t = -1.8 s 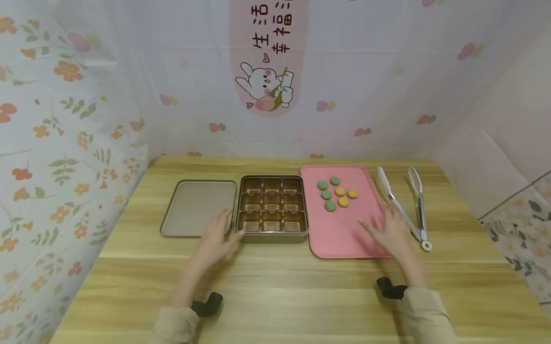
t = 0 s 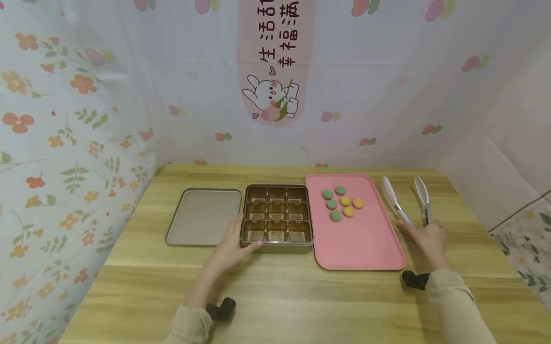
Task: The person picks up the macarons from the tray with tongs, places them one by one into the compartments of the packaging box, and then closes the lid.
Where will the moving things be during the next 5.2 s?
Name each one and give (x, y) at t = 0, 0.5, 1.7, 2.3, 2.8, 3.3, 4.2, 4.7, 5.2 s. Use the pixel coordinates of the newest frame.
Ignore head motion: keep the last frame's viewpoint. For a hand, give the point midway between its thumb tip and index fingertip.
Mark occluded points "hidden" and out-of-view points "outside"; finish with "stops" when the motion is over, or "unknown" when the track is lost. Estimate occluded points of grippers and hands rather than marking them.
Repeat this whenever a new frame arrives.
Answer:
metal tongs: (415, 216) (413, 216) (411, 217) (404, 218) (402, 221) (403, 219) (386, 215) (368, 220) (358, 226)
yellow macaron: (358, 204) (358, 204) (358, 204) (358, 204) (358, 203) (358, 198) (338, 200) (313, 210) (302, 225)
right hand: (420, 227) (414, 226) (414, 224) (409, 225) (407, 230) (407, 226) (391, 222) (374, 227) (361, 232)

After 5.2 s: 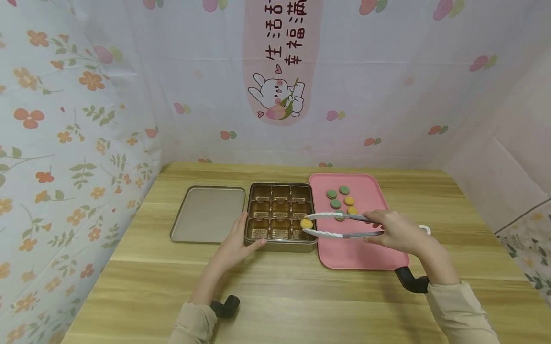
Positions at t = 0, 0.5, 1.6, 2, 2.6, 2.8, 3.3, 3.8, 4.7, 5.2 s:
metal tongs: (363, 226) (362, 226) (382, 223) (383, 224) (368, 219) (362, 216) (333, 213) (327, 209) (368, 212) (385, 214)
right hand: (366, 231) (364, 231) (388, 231) (389, 229) (371, 224) (367, 221) (343, 213) (337, 213) (372, 218) (389, 219)

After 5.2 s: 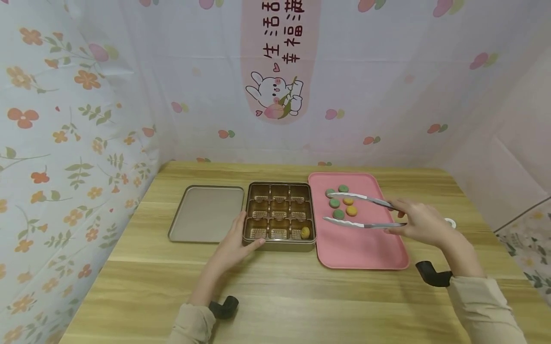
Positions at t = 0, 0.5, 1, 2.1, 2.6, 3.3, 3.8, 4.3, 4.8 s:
metal tongs: (384, 214) (393, 219) (400, 226) (392, 222) (371, 219) (338, 224) (334, 226) (333, 226) (345, 223)
yellow macaron: (351, 210) (351, 210) (351, 210) (341, 205) (318, 205) (283, 220) (280, 225) (275, 235) (275, 235)
right hand: (388, 219) (399, 223) (405, 233) (398, 226) (379, 226) (342, 229) (339, 233) (340, 233) (350, 230)

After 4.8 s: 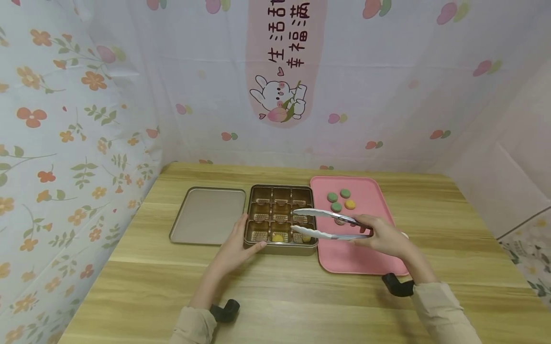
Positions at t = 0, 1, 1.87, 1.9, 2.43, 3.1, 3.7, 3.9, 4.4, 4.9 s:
metal tongs: (347, 227) (387, 224) (395, 226) (395, 226) (394, 225) (392, 225) (370, 223) (359, 225) (332, 229) (318, 230)
yellow macaron: (350, 204) (350, 204) (350, 203) (350, 203) (349, 204) (344, 204) (317, 207) (307, 212) (280, 220) (265, 226)
right hand: (352, 234) (388, 226) (398, 230) (398, 230) (398, 230) (396, 229) (375, 229) (365, 230) (337, 235) (322, 237)

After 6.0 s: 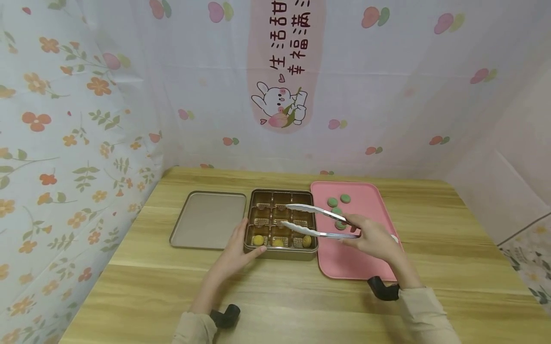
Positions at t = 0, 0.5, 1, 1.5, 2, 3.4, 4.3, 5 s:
metal tongs: (337, 226) (371, 227) (385, 238) (389, 244) (390, 244) (365, 228) (358, 224) (381, 228)
green macaron: (340, 225) (340, 225) (340, 225) (341, 224) (341, 223) (314, 211) (300, 224) (300, 224)
right hand: (343, 234) (376, 233) (388, 243) (392, 248) (394, 248) (370, 234) (361, 231) (385, 235)

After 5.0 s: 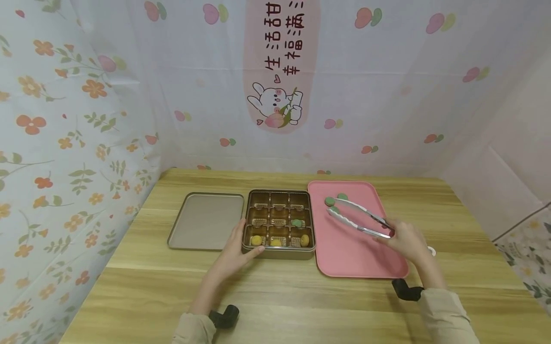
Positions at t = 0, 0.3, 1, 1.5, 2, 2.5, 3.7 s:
metal tongs: (378, 226) (378, 229) (377, 231) (377, 229) (371, 224) (350, 223) (345, 219)
green macaron: (333, 210) (333, 210) (333, 210) (332, 208) (322, 205) (300, 208) (278, 223)
right hand: (382, 233) (381, 235) (379, 237) (380, 232) (372, 228) (353, 230) (350, 222)

